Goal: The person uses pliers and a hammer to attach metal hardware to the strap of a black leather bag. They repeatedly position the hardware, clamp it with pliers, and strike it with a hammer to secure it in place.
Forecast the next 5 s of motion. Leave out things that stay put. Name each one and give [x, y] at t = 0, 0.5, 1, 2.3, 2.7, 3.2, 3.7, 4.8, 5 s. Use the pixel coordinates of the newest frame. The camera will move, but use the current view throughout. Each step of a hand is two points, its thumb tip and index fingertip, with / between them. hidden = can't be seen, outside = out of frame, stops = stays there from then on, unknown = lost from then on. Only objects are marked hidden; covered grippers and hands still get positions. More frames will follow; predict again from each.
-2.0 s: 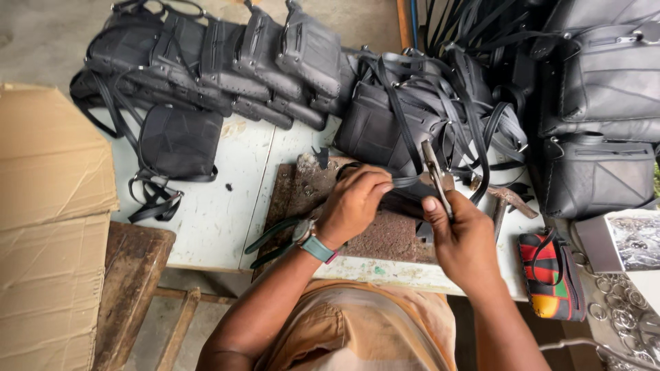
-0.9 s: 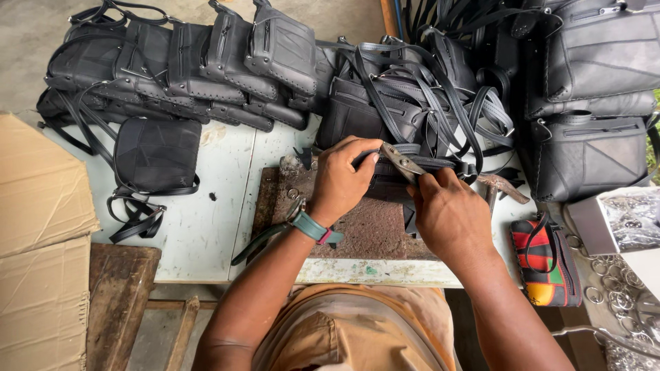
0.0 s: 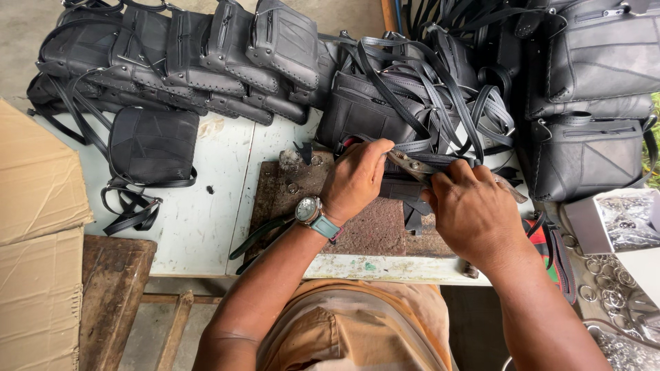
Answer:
silver slip-joint pliers: [414, 167] [414, 167] [426, 179] [413, 164] [407, 141] [411, 139] [416, 151] [408, 198] [406, 199]
black leather bag with strap: [398, 183] [395, 183] [404, 180] [395, 162] stops
black leather pull tab with metal ring: hidden hidden hidden [359, 167] [374, 182] [378, 183] [359, 195] [364, 191] [365, 190]
left hand: [384, 156]/[387, 141] [383, 158]/[385, 143] [381, 178]/[377, 166] [360, 167]/[357, 161] [371, 186]/[369, 179] [376, 185]/[372, 175] [377, 200]/[369, 170] [380, 188]/[377, 181] [381, 186]/[371, 169]
right hand: [427, 195]/[440, 189] [423, 187]/[440, 186] [420, 195]/[436, 204] [401, 189]/[397, 185] [386, 184]/[382, 181] [390, 181]/[382, 183] [388, 195]/[385, 191] [407, 227]/[421, 219] [403, 224]/[413, 221]

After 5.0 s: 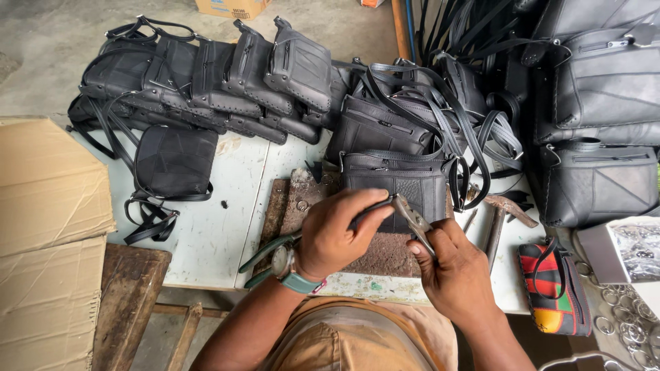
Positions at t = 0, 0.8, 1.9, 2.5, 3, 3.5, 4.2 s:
silver slip-joint pliers: [414, 220] [412, 230] [415, 216] [423, 214] [453, 214] [430, 217] [430, 224]
black leather pull tab with metal ring: [371, 209] [385, 212] [395, 193] [399, 191] [393, 218] [384, 227] [382, 230]
left hand: [388, 206]/[378, 189] [385, 222]/[380, 220] [387, 205]/[389, 191] [396, 198]/[398, 186] [386, 199]/[393, 194] [385, 206]/[389, 201] [388, 208]/[392, 204]
right hand: [410, 245]/[421, 241] [414, 263]/[417, 256] [412, 249]/[420, 263] [417, 242]/[427, 250] [445, 241]/[449, 239] [432, 244]/[441, 228] [440, 253]/[453, 240]

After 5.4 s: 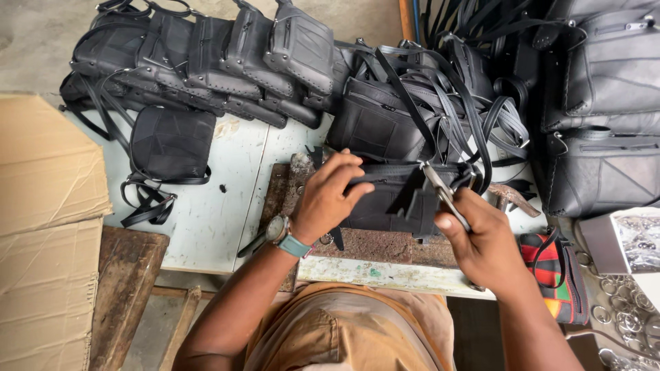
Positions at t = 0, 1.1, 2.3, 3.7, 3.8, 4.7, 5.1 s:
silver slip-joint pliers: [440, 188] [432, 145] [438, 144] [429, 199] [428, 202] [412, 194] [409, 198]
black leather bag with strap: [394, 198] [403, 204] [397, 202] [393, 221] [393, 220] [390, 205] [391, 203]
black leather pull tab with metal ring: [409, 190] [413, 148] [408, 139] [395, 211] [394, 214] hidden hidden
left hand: [375, 189]/[362, 175] [383, 199]/[390, 182] [384, 180]/[384, 177] [375, 185]/[376, 182] [382, 187]/[382, 187] [395, 192]/[386, 167] [386, 178]/[385, 170]
right hand: [437, 217]/[448, 217] [420, 171]/[427, 172] [423, 169]/[428, 173] [442, 224]/[457, 215] [441, 230]/[453, 219] [411, 218]/[428, 222] [406, 221]/[423, 228]

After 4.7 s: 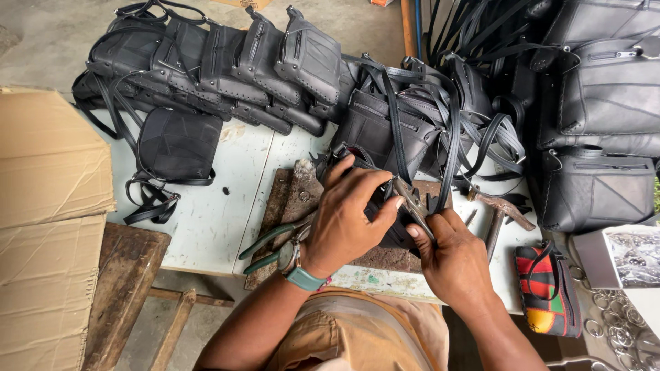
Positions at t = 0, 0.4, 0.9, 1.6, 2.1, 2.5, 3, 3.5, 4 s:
silver slip-joint pliers: [411, 204] [409, 208] [438, 209] [440, 216] stops
black leather bag with strap: [392, 211] [392, 209] [395, 243] [398, 244] [397, 247] [396, 250] [397, 255] [391, 263] [382, 235]
black leather pull tab with metal ring: hidden hidden [393, 206] [393, 212] [391, 214] [390, 216] [388, 219] [374, 221] hidden
left hand: [396, 201]/[388, 176] [388, 186]/[387, 178] [382, 209]/[386, 203] [392, 214]/[390, 209] [393, 216]/[392, 213] [390, 218]/[388, 216] [390, 221]/[387, 219] [391, 225]/[387, 222] [380, 219]/[383, 215]
right hand: [410, 227]/[426, 232] [405, 230]/[422, 237] [473, 229]/[473, 212] [488, 224]/[477, 213] [484, 235]/[478, 227] [486, 231]/[479, 213] [494, 237]/[481, 226] [477, 235]/[492, 227] [468, 240]/[476, 221]

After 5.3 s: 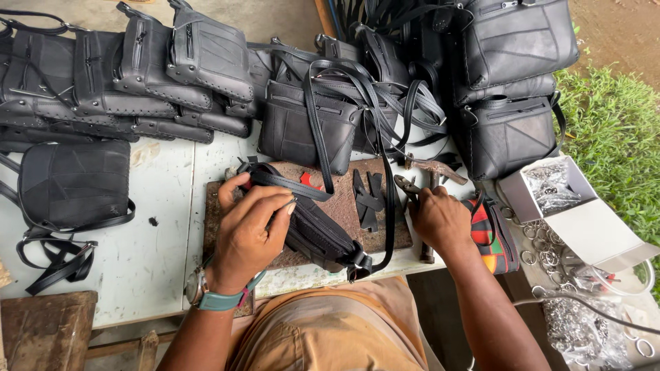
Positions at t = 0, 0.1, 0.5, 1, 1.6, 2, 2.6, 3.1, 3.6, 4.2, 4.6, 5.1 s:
black leather bag with strap: [309, 227] [313, 226] [324, 215] [320, 177] [330, 197] [309, 217] [314, 206] [313, 202] [318, 192] [321, 193] [322, 196] [138, 64]
left hand: [290, 204]/[288, 199] [295, 203]/[294, 197] [307, 197]/[306, 178] [312, 168]/[301, 127] [325, 174]/[314, 129] [315, 186]/[307, 151] [304, 181]/[292, 147] [316, 165]/[308, 135] [323, 138]/[308, 146] [300, 182]/[287, 134] [308, 165]/[295, 132] [114, 33]/outside
right hand: [412, 202]/[425, 201] [407, 203]/[422, 197] [338, 239]/[346, 177] [359, 195]/[359, 151] [354, 177]/[358, 162] [363, 169]/[367, 157] [366, 153]/[369, 146] [345, 149]/[350, 139] [319, 177]/[338, 153] [356, 194]/[374, 187] [373, 200]/[378, 161] [504, 58]/[499, 69]

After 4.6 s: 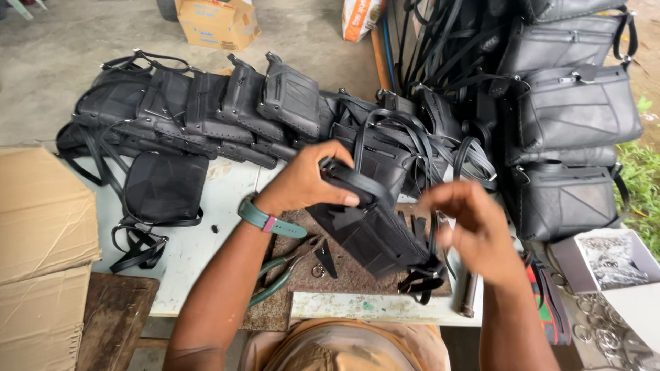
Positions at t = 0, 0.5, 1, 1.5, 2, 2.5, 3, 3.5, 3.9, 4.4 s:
black leather bag with strap: [366, 229] [243, 102] [177, 187] [330, 50] [325, 93] [323, 101] stops
green-handled pliers: [280, 268] [280, 268] [280, 268] [280, 268] [280, 268] [280, 268] [290, 259] [263, 277] [259, 278] [255, 279]
black leather forked tab: [326, 259] [326, 259] [326, 259] [326, 259] [326, 259] [326, 259] [326, 259] [328, 258] [344, 260] [364, 262]
left hand: [356, 200]/[349, 169] [227, 77]/[195, 29] [189, 145]/[190, 119] [308, 33]/[283, 35] [312, 84]/[290, 79] [305, 198]/[300, 186] [292, 264]/[288, 252] [327, 276]/[338, 275] [340, 242]/[339, 244] [361, 250]/[363, 240]
right hand: [415, 240]/[424, 206] [559, 126]/[554, 136] outside [474, 154]/[486, 114] [404, 219]/[402, 202] [442, 245]/[441, 232] [412, 249]/[415, 229] [380, 267]/[382, 258] [478, 261]/[488, 250] [449, 257]/[470, 237]

